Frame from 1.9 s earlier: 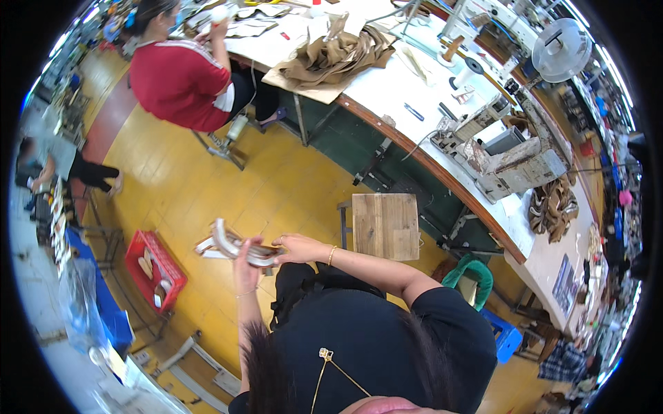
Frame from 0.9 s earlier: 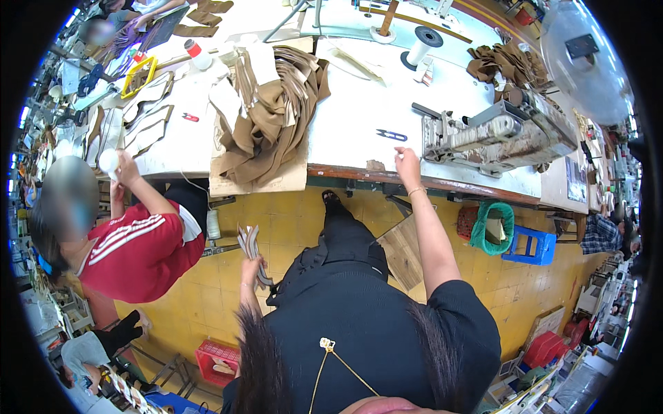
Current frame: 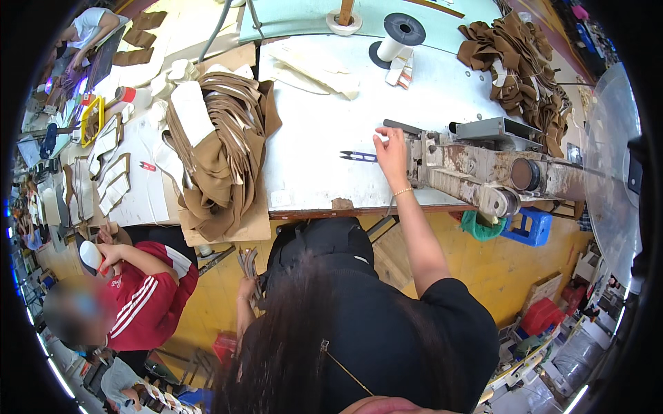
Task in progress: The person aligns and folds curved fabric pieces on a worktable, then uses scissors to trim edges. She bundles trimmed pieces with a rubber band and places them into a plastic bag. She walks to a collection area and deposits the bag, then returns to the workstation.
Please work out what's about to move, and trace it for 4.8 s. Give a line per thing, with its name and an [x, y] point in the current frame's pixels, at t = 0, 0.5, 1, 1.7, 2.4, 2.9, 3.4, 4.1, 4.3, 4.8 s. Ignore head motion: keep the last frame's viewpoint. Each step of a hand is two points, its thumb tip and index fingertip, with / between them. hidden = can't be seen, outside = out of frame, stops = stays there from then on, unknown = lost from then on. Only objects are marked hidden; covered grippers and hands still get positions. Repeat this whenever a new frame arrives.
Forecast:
stack of curved brown and white fabric pieces: [251, 274] [249, 282] [252, 275] [268, 276] [281, 325] [274, 334] [238, 362] [130, 310] [129, 307] [104, 289]
grey spool of white tape: [395, 41] [395, 41] [403, 46] [395, 60] [209, 361] [194, 376] [151, 366] [103, 314] [91, 297] [67, 266]
small banded bundle of white strips: [400, 69] [400, 75] [432, 80] [437, 50] [193, 346] [181, 365] [143, 356] [98, 309] [87, 293] [65, 266]
left hand: [256, 276]/[258, 277] [256, 285]/[258, 286] [257, 280]/[259, 279] [273, 278]/[272, 277] [289, 328]/[291, 327] [282, 339]/[286, 337] [239, 360]/[243, 358] [133, 313]/[133, 311] [132, 310]/[133, 309] [101, 283]/[102, 283]
right hand: [375, 137]/[379, 131] [399, 66]/[424, 71] [426, 71]/[432, 74] [421, 39]/[433, 31] [205, 339]/[188, 325] [192, 362]/[183, 354] [150, 356]/[147, 348] [104, 307]/[102, 299] [92, 290]/[90, 282] [69, 264]/[69, 255]

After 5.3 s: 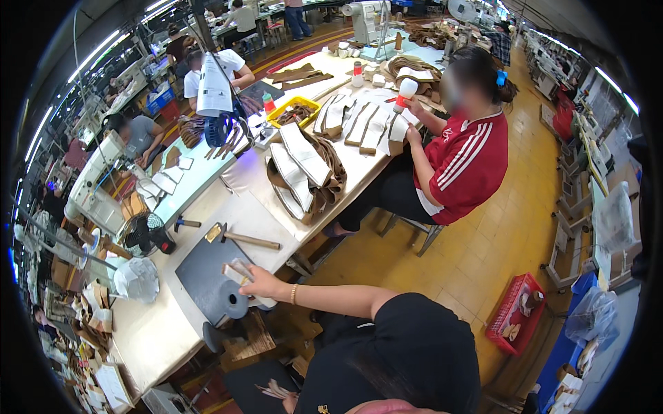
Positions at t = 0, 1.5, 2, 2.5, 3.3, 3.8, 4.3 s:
stack of curved brown and white fabric pieces: [278, 392] [297, 370] [336, 399] outside outside outside hidden
grey spool of white tape: [236, 300] [205, 266] [205, 266] [205, 266] hidden hidden hidden
small banded bundle of white strips: [247, 282] [231, 259] [228, 266] [228, 266] hidden hidden hidden
left hand: [283, 384]/[284, 384] [302, 369]/[300, 368] [338, 396]/[338, 396] outside outside outside unknown
right hand: [241, 290]/[238, 272] [236, 249]/[247, 245] [309, 342]/[308, 337] [308, 394]/[308, 392] outside outside outside

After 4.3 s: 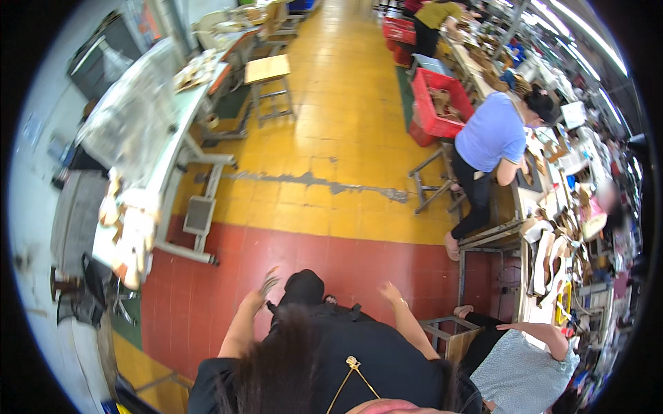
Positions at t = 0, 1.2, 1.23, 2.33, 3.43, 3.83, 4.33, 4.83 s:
stack of curved brown and white fabric pieces: [265, 289] [316, 109] [317, 108] [343, 36] [348, 9] [349, 1] outside outside
left hand: [259, 296]/[256, 298] [319, 114]/[318, 117] [320, 112]/[319, 115] [345, 36]/[345, 37] [351, 9]/[350, 10] [350, 1]/[349, 2] outside outside
right hand: [370, 286]/[375, 280] [400, 89]/[402, 92] [400, 80]/[402, 84] [391, 26]/[392, 28] [384, 2]/[385, 4] [382, 10]/[383, 12] [384, 2]/[384, 3] outside

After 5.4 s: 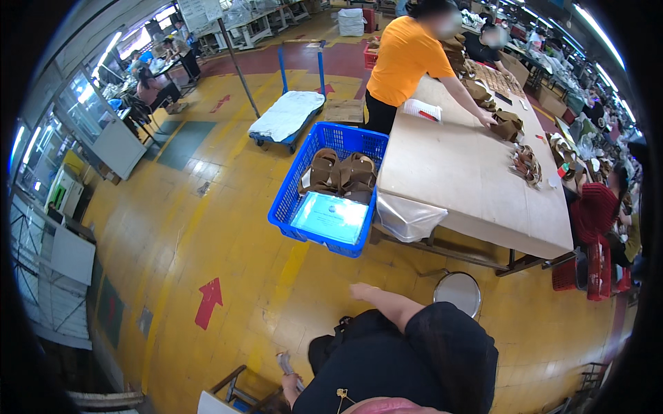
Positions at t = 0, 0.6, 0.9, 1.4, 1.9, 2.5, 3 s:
stack of curved brown and white fabric pieces: [288, 369] [198, 302] [177, 248] [172, 219] [181, 141] [190, 119] [217, 71]
left hand: [296, 373]/[296, 371] [201, 305]/[202, 306] [185, 249]/[186, 251] [173, 221]/[174, 223] [180, 144]/[180, 147] [188, 120]/[189, 122] [219, 70]/[221, 69]
right hand: [353, 297]/[355, 296] [289, 264]/[291, 267] [281, 251]/[284, 252] [213, 151]/[216, 153] [239, 153]/[243, 154] [226, 94]/[228, 95] [257, 97]/[258, 98]

